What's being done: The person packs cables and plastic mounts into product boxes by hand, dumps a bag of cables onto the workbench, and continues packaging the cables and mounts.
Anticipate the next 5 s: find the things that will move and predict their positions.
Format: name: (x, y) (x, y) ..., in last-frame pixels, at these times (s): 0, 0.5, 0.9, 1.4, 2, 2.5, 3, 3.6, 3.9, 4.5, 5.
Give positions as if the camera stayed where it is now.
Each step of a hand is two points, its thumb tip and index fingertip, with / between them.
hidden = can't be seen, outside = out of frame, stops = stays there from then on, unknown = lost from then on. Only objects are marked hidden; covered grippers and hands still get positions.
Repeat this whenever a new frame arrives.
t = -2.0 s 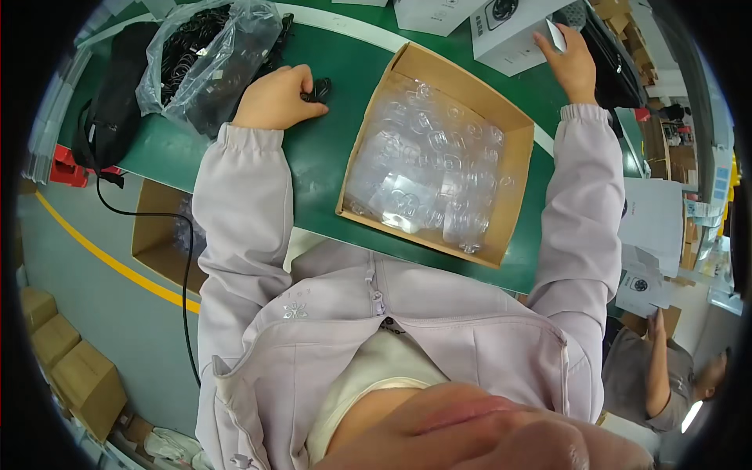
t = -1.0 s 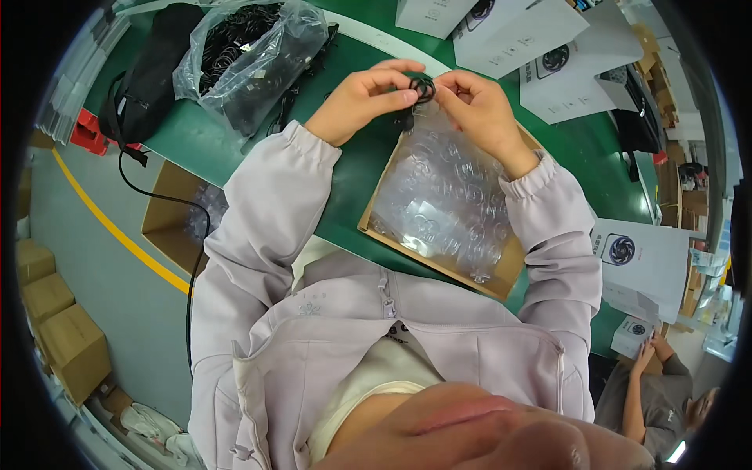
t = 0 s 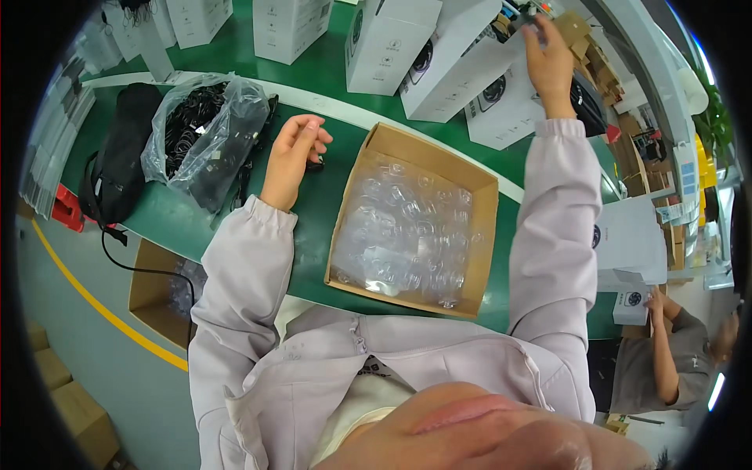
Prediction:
coiled black USB cable: (528, 23) (485, 63) hidden hidden hidden hidden hidden hidden hidden hidden hidden
clear plastic mount: (529, 26) (488, 64) hidden hidden hidden hidden hidden hidden hidden hidden hidden
coiled black USB cable: (314, 163) (314, 163) (314, 163) (313, 155) (318, 137) (335, 134) (324, 154) (503, 35) (488, 57) hidden hidden
clear plastic mount: hidden hidden hidden hidden hidden (376, 182) (346, 154) (505, 37) (490, 58) hidden hidden
left hand: (312, 123)/(321, 123) (302, 119)/(311, 121) (316, 135)/(304, 123) (311, 163)/(301, 154) (317, 125)/(322, 122) (325, 131)/(340, 123) (352, 159)/(357, 140) (314, 126)/(301, 108) (305, 126)/(292, 109) (310, 147)/(291, 118) (300, 103)/(279, 78)
right hand: (526, 28)/(533, 17) (498, 75)/(490, 65) (500, 79)/(487, 66) (495, 77)/(493, 62) (377, 184)/(377, 154) (386, 176)/(374, 172) (343, 153)/(333, 133) (518, 41)/(517, 28) (500, 61)/(492, 51) (478, 78)/(483, 68) (376, 186)/(379, 181)

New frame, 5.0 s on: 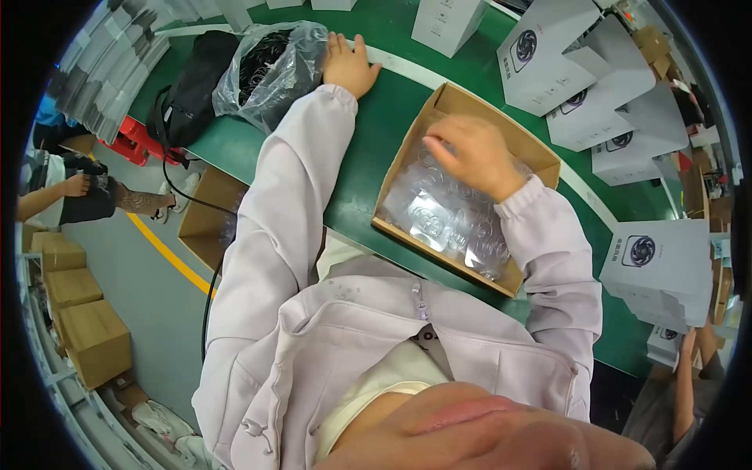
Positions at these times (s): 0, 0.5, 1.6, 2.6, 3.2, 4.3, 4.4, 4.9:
coiled black USB cable: hidden (394, 108) (443, 91) (532, 3) hidden hidden hidden hidden
clear plastic mount: hidden hidden (452, 104) outside hidden hidden hidden hidden
coiled black USB cable: hidden (339, 107) (378, 110) (378, 110) (378, 110) (382, 72) (383, 69) (401, 76)
clear plastic mount: hidden hidden hidden hidden hidden hidden (441, 145) (422, 89)
left hand: (376, 60)/(357, 34) (393, 116)/(392, 100) (442, 98)/(446, 87) (384, 86)/(378, 72) (384, 86)/(378, 73) (383, 76)/(388, 67) (386, 75)/(392, 64) (399, 90)/(413, 73)
right hand: (437, 139)/(440, 136) (439, 148)/(437, 117) (457, 114)/(467, 100) (527, 2)/(524, 1) (513, 11)/(521, 3) (434, 150)/(435, 131) (440, 145)/(439, 137) (436, 85)/(445, 91)

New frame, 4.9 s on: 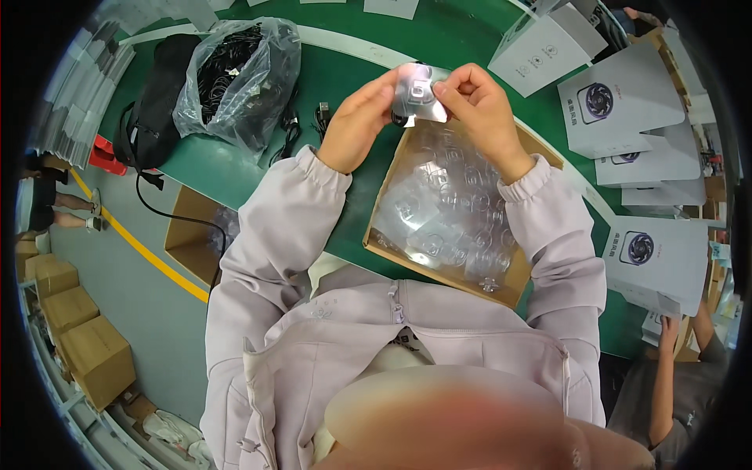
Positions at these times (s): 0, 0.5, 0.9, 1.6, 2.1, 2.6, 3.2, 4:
coiled black USB cable: (405, 100) (427, 86) outside outside outside hidden hidden hidden
clear plastic mount: (419, 92) (416, 96) outside outside outside hidden hidden hidden
left hand: (393, 94)/(407, 70) (399, 105)/(406, 68) (357, 83)/(351, 54) (366, 94)/(359, 76) (366, 93)/(359, 76) (362, 91)/(355, 76) (355, 134)/(340, 104) (317, 123)/(299, 83)
right hand: (436, 88)/(447, 94) (412, 113)/(414, 79) (460, 6)/outside outside outside outside (452, 64)/(456, 50) (426, 142)/(425, 137)

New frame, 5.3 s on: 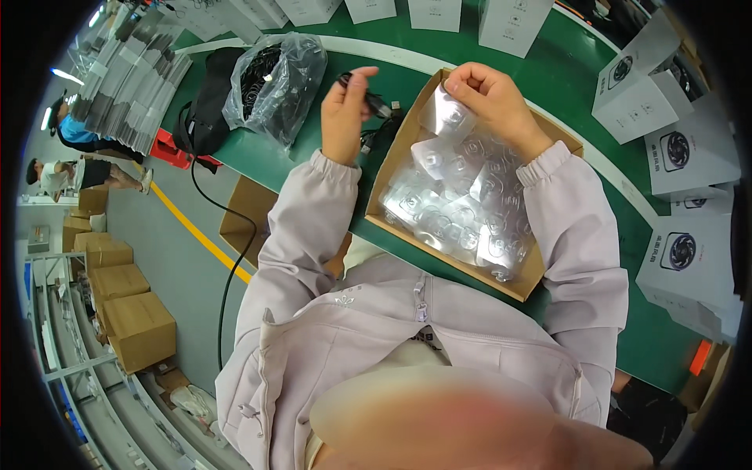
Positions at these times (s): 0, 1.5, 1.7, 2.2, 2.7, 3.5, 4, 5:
coiled black USB cable: (365, 95) outside outside hidden hidden hidden hidden hidden
clear plastic mount: (448, 113) outside hidden hidden hidden hidden hidden hidden
coiled black USB cable: (391, 120) (391, 120) (391, 120) (396, 121) (389, 89) outside outside hidden
clear plastic mount: hidden hidden hidden hidden (439, 138) outside outside hidden
coiled black USB cable: (370, 139) (370, 139) (370, 139) (370, 139) (370, 139) (370, 139) (370, 139) (364, 97)
left hand: (359, 76)/(373, 71) (396, 78)/(394, 71) (396, 79)/(394, 75) (412, 119)/(393, 108) (404, 80)/(396, 78) (370, 51)/(382, 49) (388, 59)/(389, 61) (400, 98)/(380, 100)
right hand: (445, 84)/(447, 89) outside outside outside (441, 138)/(440, 119) outside outside (437, 13)/outside

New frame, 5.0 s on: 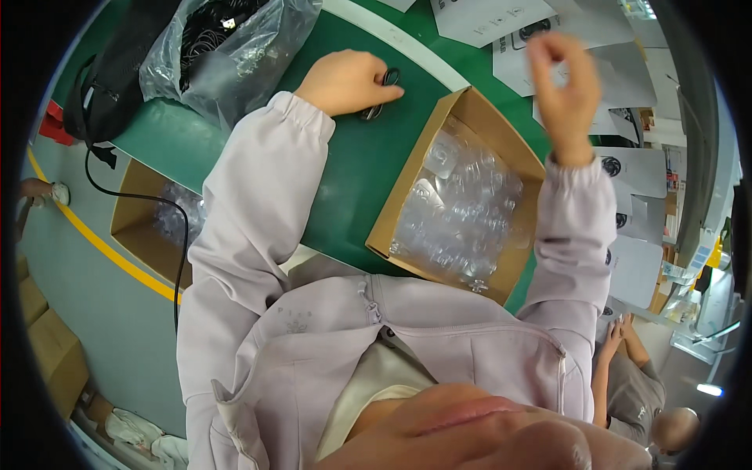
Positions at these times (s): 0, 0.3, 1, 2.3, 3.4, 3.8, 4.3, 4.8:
coiled black USB cable: (380, 94) (411, 69) (419, 53) outside hidden hidden hidden hidden
clear plastic mount: hidden (448, 147) (425, 57) outside hidden hidden hidden hidden
coiled black USB cable: hidden hidden hidden hidden hidden (280, 64) (277, 70) (429, 80)
clear plastic mount: hidden hidden hidden hidden hidden (427, 164) (441, 105) (434, 73)
left hand: (395, 94)/(366, 89) (421, 65)/(412, 65) (418, 69)/(424, 40) (405, 71)/(403, 57) (285, 58)/(259, 29) (294, 54)/(298, 44) (291, 48)/(293, 34) (406, 71)/(407, 58)
right hand: (524, 49)/(533, 37) (444, 165)/(447, 124) (425, 63)/(423, 43) outside (418, 195)/(413, 156) (426, 157)/(432, 154) (455, 99)/(453, 98) (456, 77)/(457, 86)

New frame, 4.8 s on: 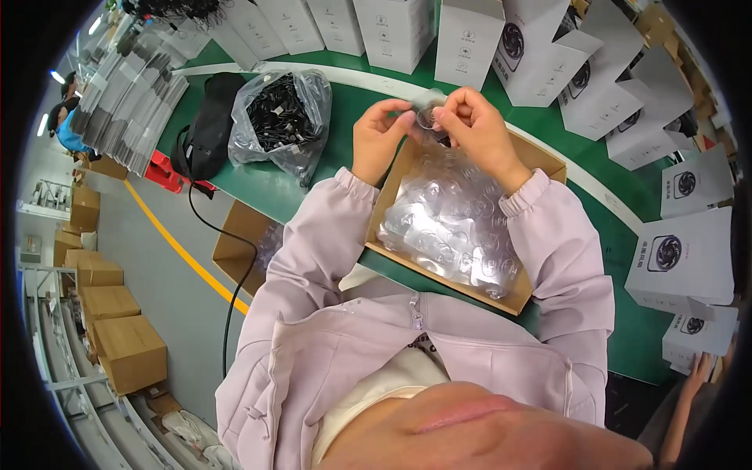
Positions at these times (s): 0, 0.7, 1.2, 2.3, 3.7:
coiled black USB cable: (425, 117) (404, 106) outside hidden hidden
clear plastic mount: (428, 110) (408, 108) outside hidden hidden
coiled black USB cable: hidden hidden hidden (304, 135) (406, 117)
left hand: (409, 116)/(409, 105) (392, 117)/(382, 99) (390, 97)/(381, 87) (317, 133)/(306, 124) (380, 87)/(388, 102)
right hand: (437, 107)/(446, 114) (413, 118)/(410, 104) outside (420, 120)/(424, 93) (422, 131)/(427, 126)

